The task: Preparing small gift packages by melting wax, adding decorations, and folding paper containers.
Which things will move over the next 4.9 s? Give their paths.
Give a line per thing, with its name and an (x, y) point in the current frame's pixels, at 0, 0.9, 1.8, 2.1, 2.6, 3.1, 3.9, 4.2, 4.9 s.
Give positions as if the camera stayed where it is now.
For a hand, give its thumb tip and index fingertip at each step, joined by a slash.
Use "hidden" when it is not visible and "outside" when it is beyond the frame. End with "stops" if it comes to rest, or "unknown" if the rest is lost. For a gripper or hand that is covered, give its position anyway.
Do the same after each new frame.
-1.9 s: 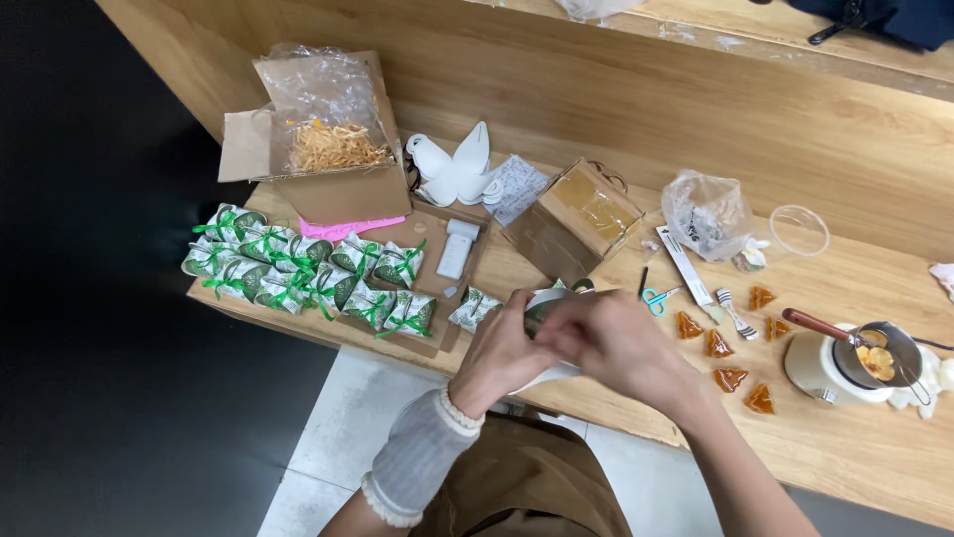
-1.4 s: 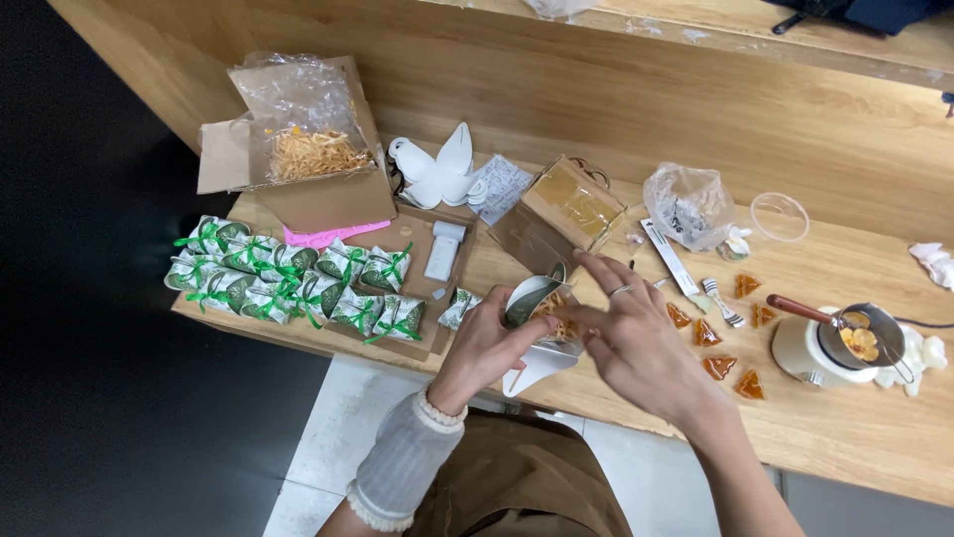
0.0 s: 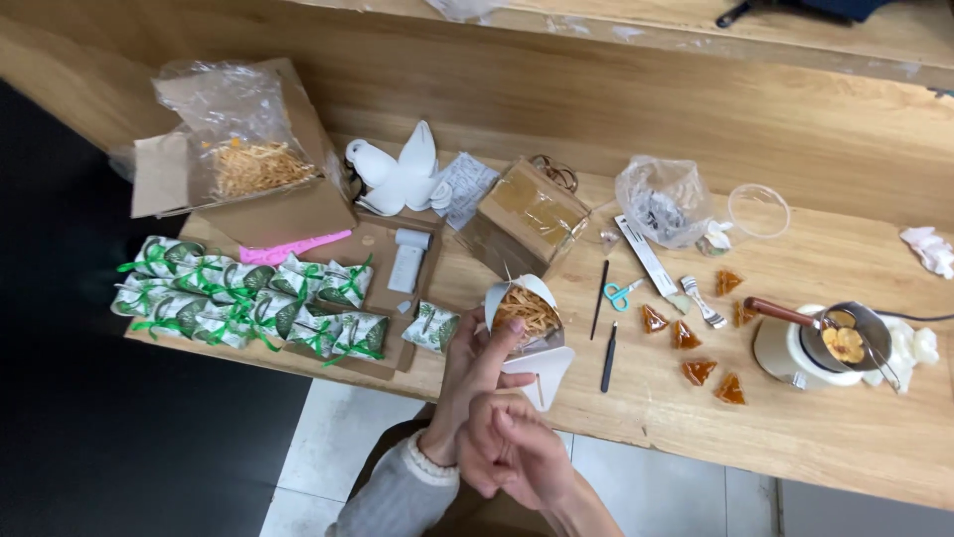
green and white folding paper gift box: (528, 331) (538, 332) (472, 322) (475, 335) (519, 328) (508, 330) (506, 323) (516, 323) (523, 326)
thin black brush: (599, 300) (599, 300) (599, 300) (581, 290) hidden hidden hidden hidden hidden
left hand: (512, 319)/(502, 303) (540, 340)/(517, 302) (468, 320)/(453, 300) (469, 335)/(454, 310) (516, 329)/(497, 306) (509, 327)/(487, 308) (504, 318)/(487, 301) (514, 312)/(498, 299) (504, 312)/(506, 308)
right hand: (509, 413)/(493, 451) (420, 467)/(408, 376) (605, 299)/(616, 301) (594, 302)/(607, 314) (552, 355)/(564, 354) (550, 339)/(562, 336) (580, 327)/(581, 319) (550, 324)/(559, 320) (589, 310)/(592, 310)

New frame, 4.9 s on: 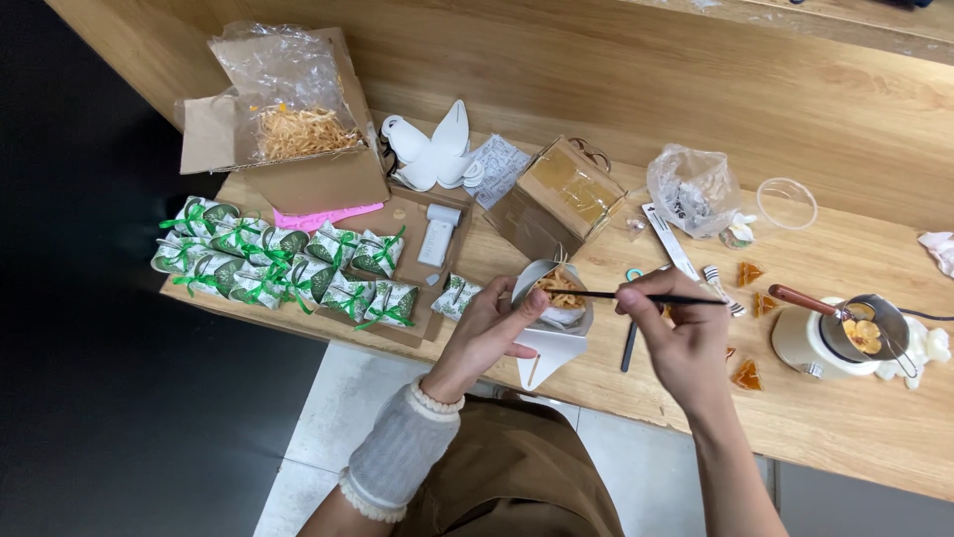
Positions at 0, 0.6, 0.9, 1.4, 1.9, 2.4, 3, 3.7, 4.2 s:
green and white folding paper gift box: (552, 310) (542, 313) (542, 313) (541, 306) (539, 306) (539, 306) (546, 307) (544, 312) (478, 300)
thin black brush: (635, 297) (639, 309) (592, 324) (588, 327) (638, 318) (590, 335) (620, 281) (574, 297) (615, 324)
left hand: (539, 294)/(532, 293) (544, 307)/(523, 298) (542, 305)/(521, 297) (537, 299)/(520, 290) (530, 296)/(518, 292) (534, 296)/(520, 292) (537, 299)/(523, 294) (543, 299)/(529, 290) (460, 280)/(460, 290)
right hand: (622, 297)/(625, 297) (617, 305)/(621, 303) (580, 327)/(584, 319) (576, 321)/(577, 320) (641, 313)/(644, 315) (575, 322)/(579, 320) (605, 296)/(607, 279) (574, 303)/(560, 280) (609, 312)/(621, 291)

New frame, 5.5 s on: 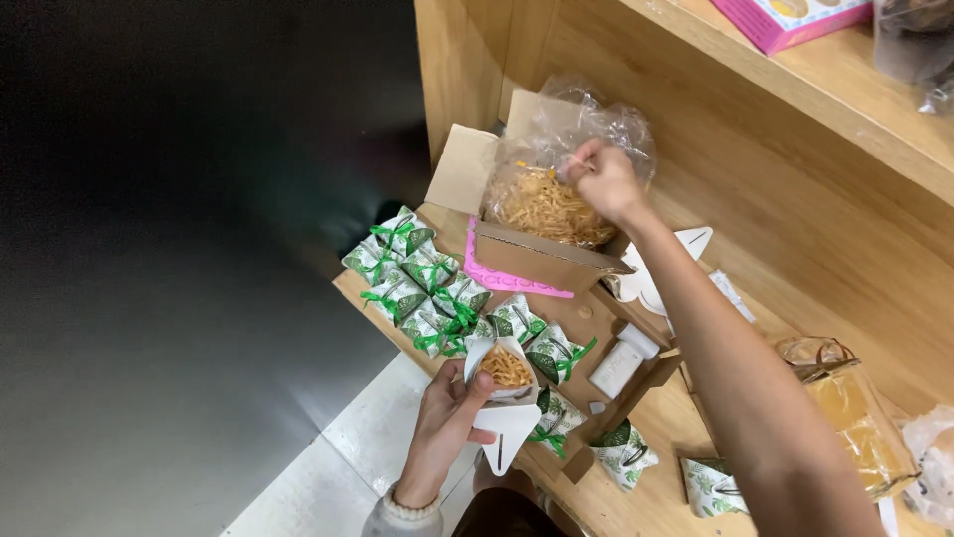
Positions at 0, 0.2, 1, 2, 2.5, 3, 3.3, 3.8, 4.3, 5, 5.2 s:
green and white folding paper gift box: (502, 391) (504, 392) (521, 389) (559, 399) (628, 444) outside outside outside stops
bunch of tan shredded paper: hidden hidden (608, 186) (645, 153) (773, 265) outside outside outside outside outside outside
left hand: (486, 371)/(483, 367) (487, 375)/(484, 372) (508, 375)/(498, 371) (549, 386)/(536, 375) (628, 437)/(602, 412) outside/(712, 518) outside/(714, 492) outside (828, 513)/(838, 536) outside outside
right hand: (564, 177)/(570, 171) (592, 211)/(591, 195) (601, 157)/(598, 141) (637, 122)/(647, 148) (763, 245)/(762, 273) outside outside outside outside outside outside

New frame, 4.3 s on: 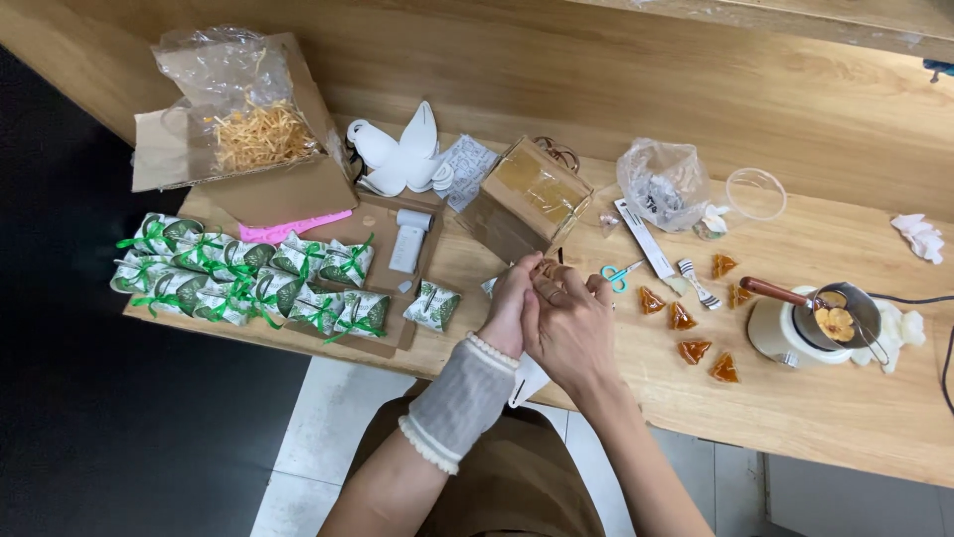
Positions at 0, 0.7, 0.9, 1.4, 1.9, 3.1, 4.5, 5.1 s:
green and white folding paper gift box: (525, 380) (525, 380) (525, 380) (525, 380) (525, 380) (525, 380) (546, 345) (549, 330)
bunch of tan shredded paper: (547, 274) (563, 304) (567, 293) (610, 303) hidden hidden hidden (552, 333)
left hand: (532, 254)/(545, 265) (545, 254)/(546, 293) (588, 274)/(577, 242) (567, 301)/(587, 278) (492, 271)/(547, 265) (480, 260)/(534, 245) (541, 328)/(558, 314) (542, 327)/(555, 308)
right hand: (527, 297)/(534, 290) (595, 287)/(557, 267) (605, 266)/(563, 255) (636, 256)/(611, 275) (508, 314)/(506, 269) (514, 306)/(516, 257) (581, 360)/(586, 344) (549, 375)/(545, 336)

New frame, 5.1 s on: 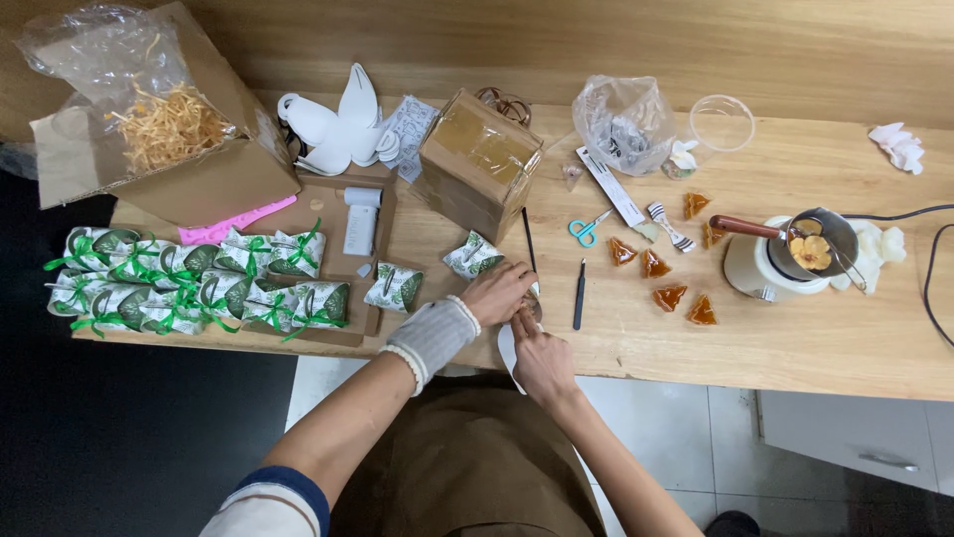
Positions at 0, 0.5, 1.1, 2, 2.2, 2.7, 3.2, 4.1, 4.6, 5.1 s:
green and white folding paper gift box: (522, 310) (518, 310) (516, 316) (477, 323) (479, 316) (471, 329) (477, 323) (480, 320) (479, 312) (480, 324)
thin black brush: (529, 243) (529, 243) (529, 243) (633, 271) (596, 332) (578, 325) (563, 323) (573, 360) (591, 319) (595, 358)
bunch of tan shredded paper: (529, 309) (520, 293) (517, 297) (484, 294) (497, 282) (489, 291) (499, 289) (498, 282) (497, 278) (505, 297)
left hand: (519, 304)/(530, 282) (505, 310)/(521, 273) (516, 316)/(492, 285) (485, 313)/(478, 281) (492, 301)/(475, 272) (487, 316)/(466, 277) (488, 305)/(471, 270) (492, 302)/(479, 265) (485, 300)/(473, 261) (499, 297)/(481, 266)
right hand: (531, 352)/(523, 313) (556, 349)/(544, 331) (573, 297)/(591, 296) (610, 272)/(606, 272) (577, 324)/(579, 320) (538, 321)/(536, 321) (533, 314)/(535, 311) (540, 348)/(534, 336) (566, 317)/(567, 317) (561, 345)/(562, 343)

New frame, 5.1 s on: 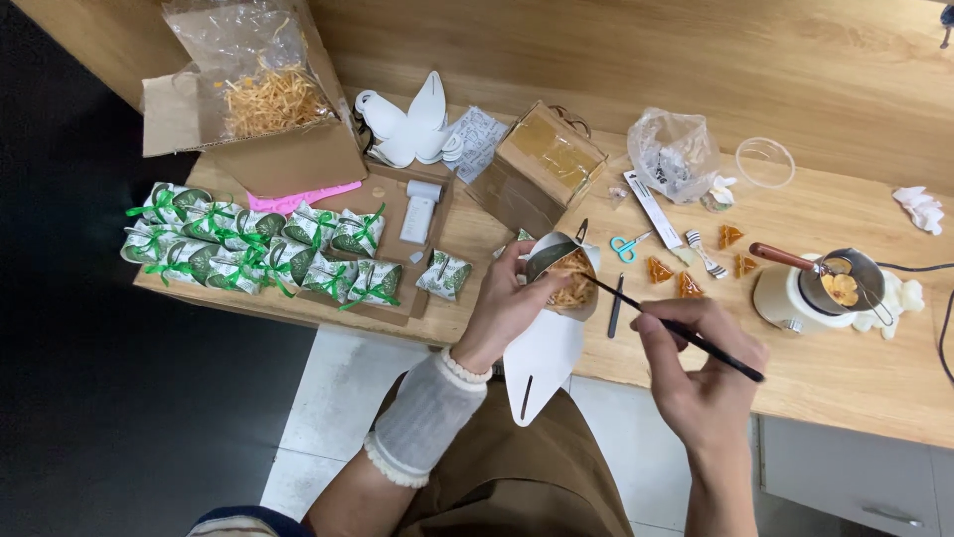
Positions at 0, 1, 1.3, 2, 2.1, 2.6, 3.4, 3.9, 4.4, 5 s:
green and white folding paper gift box: (559, 291) (562, 282) (569, 289) (573, 294) (571, 288) (576, 290) (580, 298) (578, 299) (577, 300) (581, 312)
thin black brush: (671, 325) (662, 319) (730, 308) (621, 232) (699, 238) (679, 338) (677, 326) (718, 349) (677, 339) (676, 338)
bunch of tan shredded paper: (569, 279) (569, 265) (579, 274) (579, 272) (579, 272) (587, 276) (591, 282) (588, 285) (584, 284) (591, 301)
left hand: (566, 277)/(548, 250) (557, 272)/(542, 259) (565, 279)/(548, 264) (578, 289)/(555, 261) (567, 278)/(547, 259) (573, 274)/(554, 256) (577, 278)/(561, 263) (575, 279)/(556, 251) (568, 277)/(562, 251) (580, 306)/(568, 258)
right hand: (638, 314)/(640, 311) (651, 313)/(643, 304) (753, 300)/(717, 300) (601, 266)/(639, 218) (661, 256)/(668, 248) (671, 323)/(648, 326) (666, 313)/(638, 315) (696, 326)/(673, 328) (678, 331)/(648, 322) (651, 324)/(637, 318)

